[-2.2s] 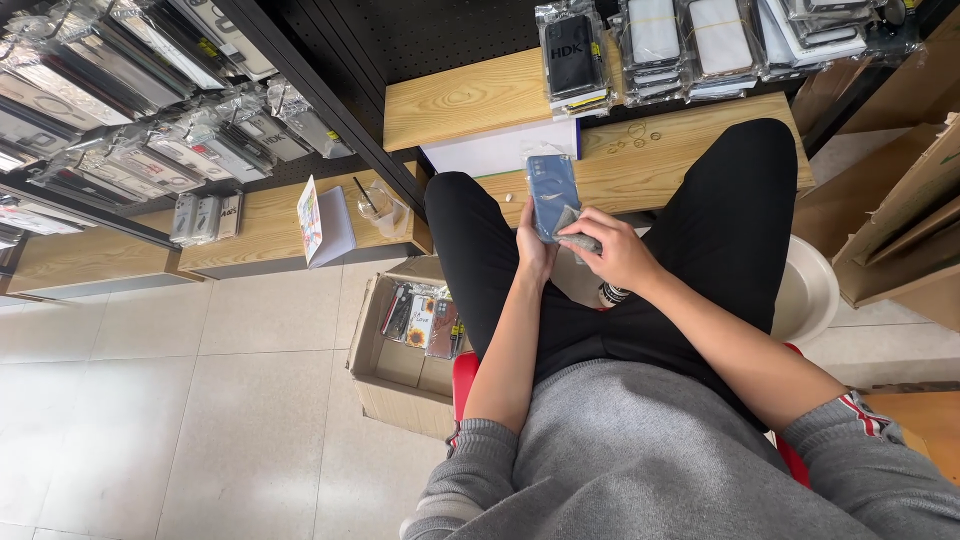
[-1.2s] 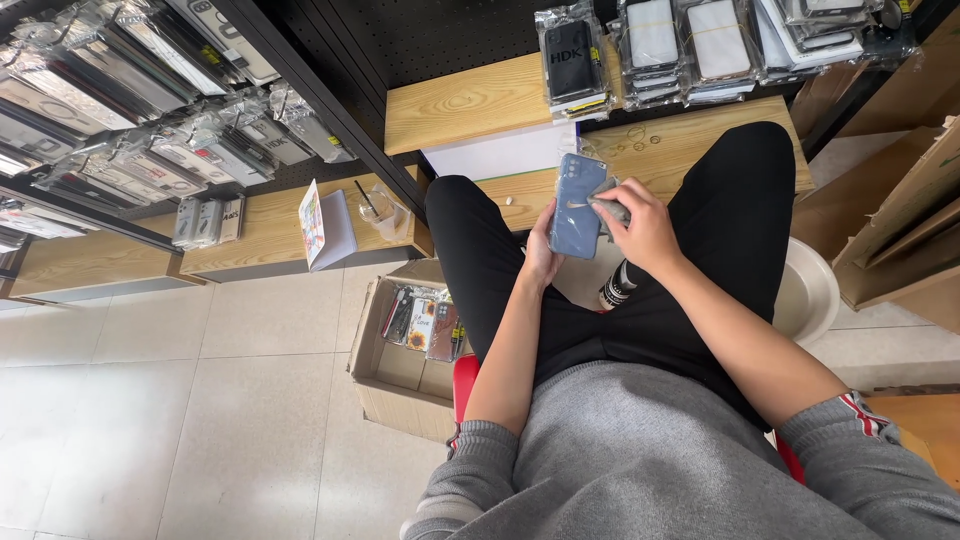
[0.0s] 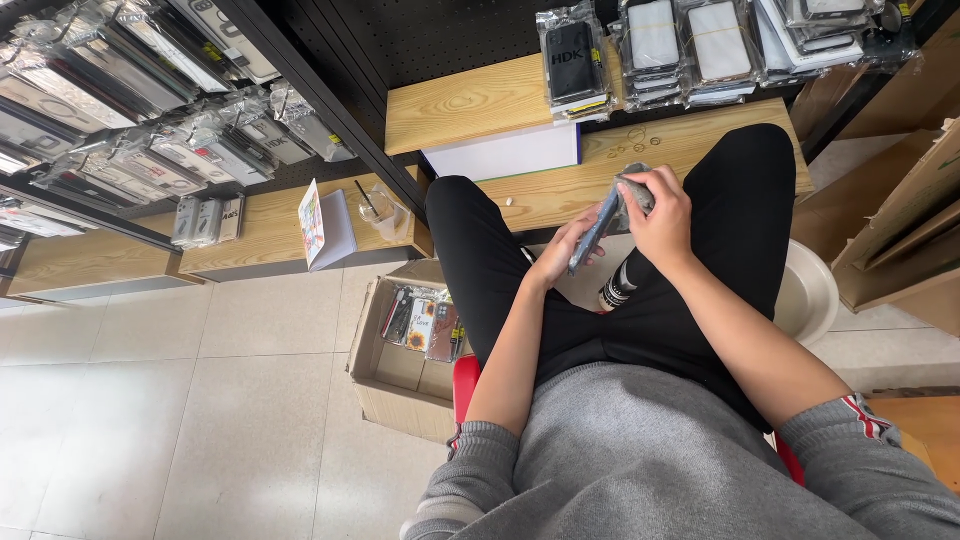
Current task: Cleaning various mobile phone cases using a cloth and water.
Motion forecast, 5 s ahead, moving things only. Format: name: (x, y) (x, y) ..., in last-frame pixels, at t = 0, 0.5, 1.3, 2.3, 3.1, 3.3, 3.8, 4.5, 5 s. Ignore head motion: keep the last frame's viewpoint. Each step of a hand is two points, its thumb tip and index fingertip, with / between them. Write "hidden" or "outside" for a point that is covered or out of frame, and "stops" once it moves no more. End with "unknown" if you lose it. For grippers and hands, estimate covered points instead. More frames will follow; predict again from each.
blue phone case in clear plastic sleeve: (597, 222) (582, 212) (559, 202) (590, 220) (582, 217) (570, 207) (575, 213) (556, 206) (568, 212)
gray cleaning cloth: (634, 193) (600, 223) (576, 239) (644, 193) (640, 194) (618, 206) (624, 202) (595, 224) (587, 228)
left hand: (595, 218)/(604, 204) (574, 202)/(588, 206) (552, 200)/(558, 185) (597, 216)/(601, 200) (560, 206)/(577, 207) (548, 199)/(564, 200) (553, 201)/(569, 203) (536, 197)/(551, 202) (548, 203)/(564, 203)
right hand: (619, 186)/(623, 180) (586, 220)/(585, 211) (568, 246)/(563, 238) (633, 176)/(638, 175) (625, 182)/(629, 178) (602, 201)/(603, 196) (607, 195)/(610, 189) (581, 224)/(581, 217) (578, 237)/(574, 231)

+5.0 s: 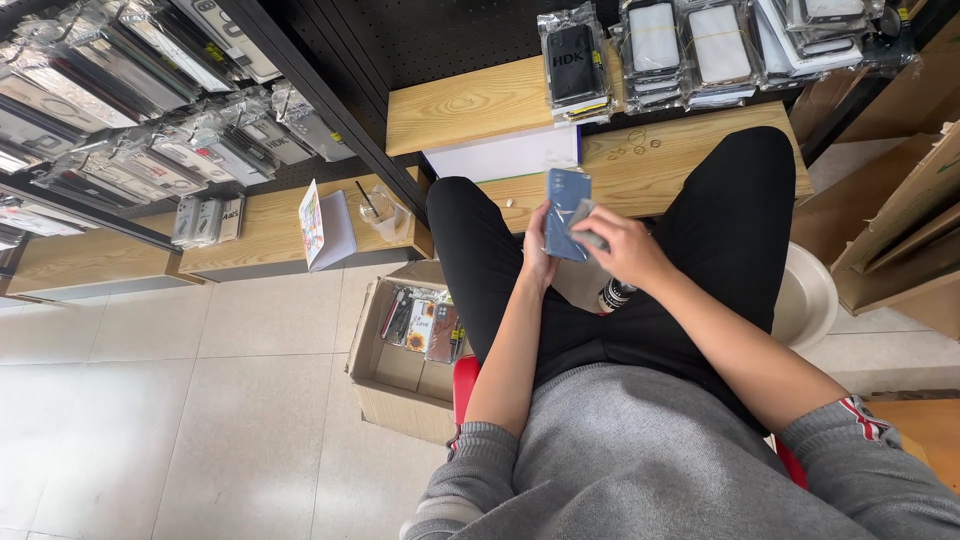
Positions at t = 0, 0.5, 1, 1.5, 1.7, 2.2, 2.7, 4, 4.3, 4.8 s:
blue phone case in clear plastic sleeve: (567, 214) (572, 213) (590, 225) (578, 213) (586, 217) (569, 211) (578, 213) (574, 210) (585, 216) (584, 216)
gray cleaning cloth: (586, 229) (579, 234) (613, 210) (593, 224) (612, 213) (646, 187) (611, 209) (599, 221) (632, 193) (625, 198)
left hand: (548, 205)/(563, 205) (557, 202)/(581, 207) (582, 203)/(600, 212) (560, 203)/(580, 209) (574, 203)/(589, 209) (550, 193)/(581, 200) (566, 198)/(581, 202) (554, 200)/(577, 202) (570, 198)/(598, 203) (574, 198)/(596, 205)
right hand: (577, 239)/(573, 233) (571, 244)/(569, 239) (596, 212)/(597, 205) (582, 228)/(578, 222) (598, 205)/(599, 199) (649, 170)/(648, 173) (598, 204)/(601, 195) (599, 224)/(596, 211) (626, 197)/(630, 184) (617, 202)/(623, 189)

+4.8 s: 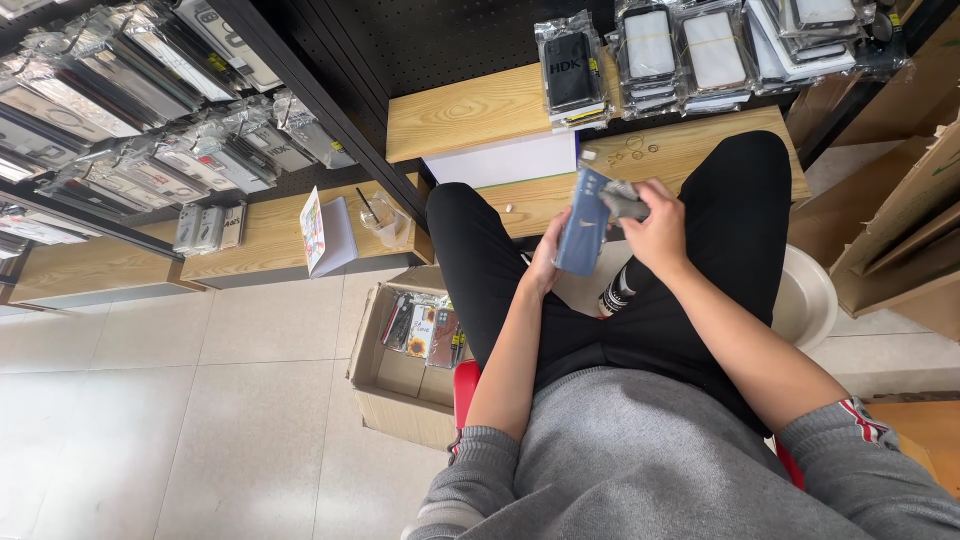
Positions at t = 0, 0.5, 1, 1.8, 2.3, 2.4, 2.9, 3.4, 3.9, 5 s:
blue phone case in clear plastic sleeve: (583, 220) (587, 224) (589, 226) (592, 229) (576, 218) (575, 221) (571, 213) (589, 217) (577, 213) (599, 232)
gray cleaning cloth: (624, 202) (615, 206) (614, 207) (629, 196) (593, 232) (591, 237) (628, 198) (627, 200) (608, 218) (628, 199)
left hand: (573, 203)/(595, 209) (578, 208)/(594, 217) (596, 212)/(597, 214) (592, 222)/(597, 212) (565, 193)/(582, 202) (554, 200)/(577, 203) (570, 212)/(543, 201) (580, 210)/(581, 203) (567, 205)/(569, 201) (615, 229)/(605, 205)
right hand: (616, 207)/(622, 194) (612, 212)/(614, 197) (609, 211)/(612, 198) (627, 203)/(626, 189) (600, 244)/(591, 227) (599, 251)/(588, 235) (608, 199)/(621, 194) (626, 207)/(627, 190) (609, 226)/(604, 210) (621, 202)/(627, 191)

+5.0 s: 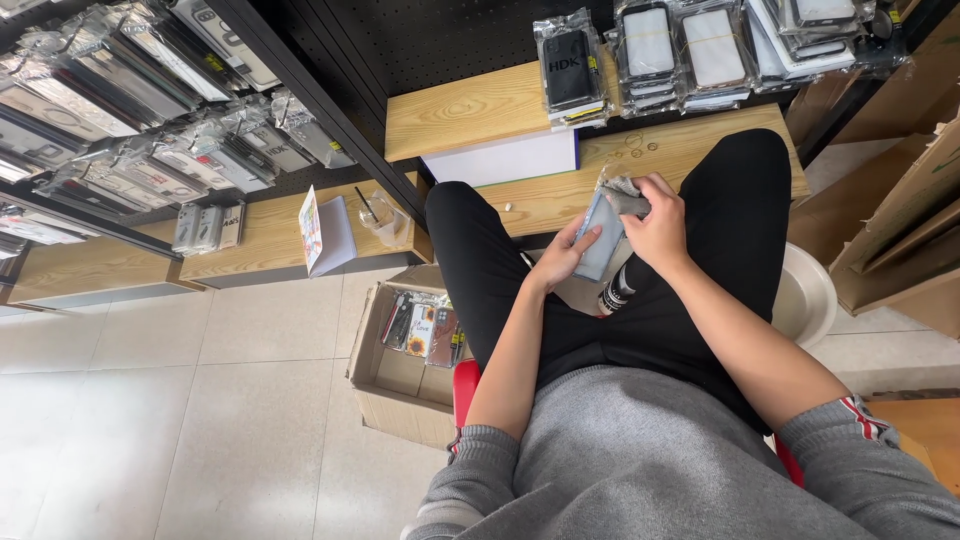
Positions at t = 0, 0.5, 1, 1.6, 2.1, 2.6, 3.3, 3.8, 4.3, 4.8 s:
blue phone case in clear plastic sleeve: (598, 231) (589, 219) (578, 215) (576, 217) (586, 219) (586, 223) (594, 232) (587, 226) (589, 229) (581, 223)
gray cleaning cloth: (627, 198) (628, 199) (605, 221) (601, 227) (606, 215) (601, 222) (622, 204) (595, 232) (621, 202) (600, 227)
left hand: (614, 228)/(604, 204) (590, 211)/(581, 195) (567, 210)/(569, 205) (568, 211)/(568, 206) (574, 211)/(579, 215) (565, 203)/(584, 211) (571, 207)/(593, 219) (555, 205)/(587, 219) (575, 208)/(601, 221) (570, 206)/(583, 215)
right hand: (620, 201)/(626, 191) (619, 209)/(623, 189) (616, 233)/(602, 214) (602, 239)/(591, 222) (613, 226)/(603, 208) (600, 233)/(594, 216) (622, 212)/(617, 193) (596, 241)/(586, 228) (618, 210)/(617, 194) (599, 237)/(593, 220)

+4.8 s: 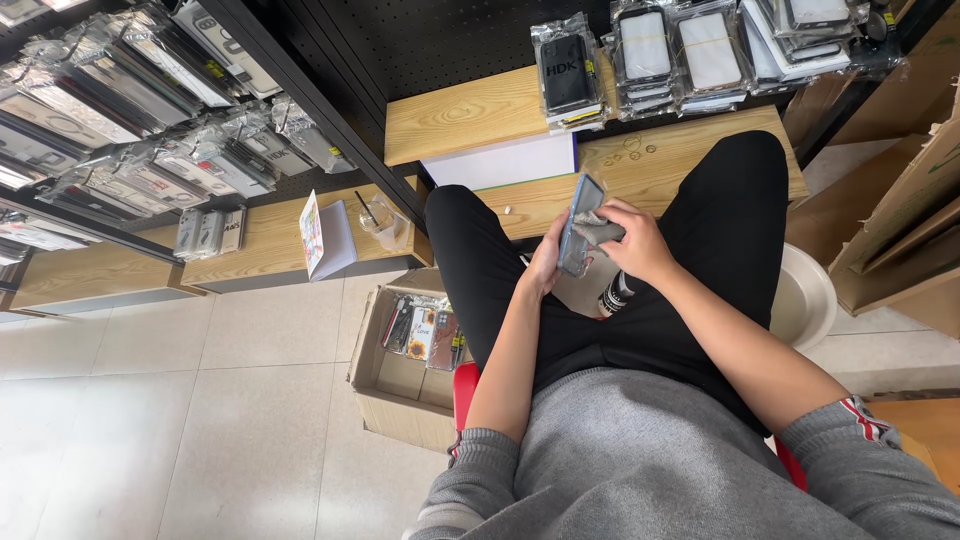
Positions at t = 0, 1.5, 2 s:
gray cleaning cloth: (598, 229) (595, 229) (620, 203)
left hand: (569, 208)/(582, 217) (575, 210)/(580, 197) (585, 216)/(599, 205)
right hand: (598, 239)/(592, 222) (588, 239)/(589, 227) (603, 203)/(612, 196)

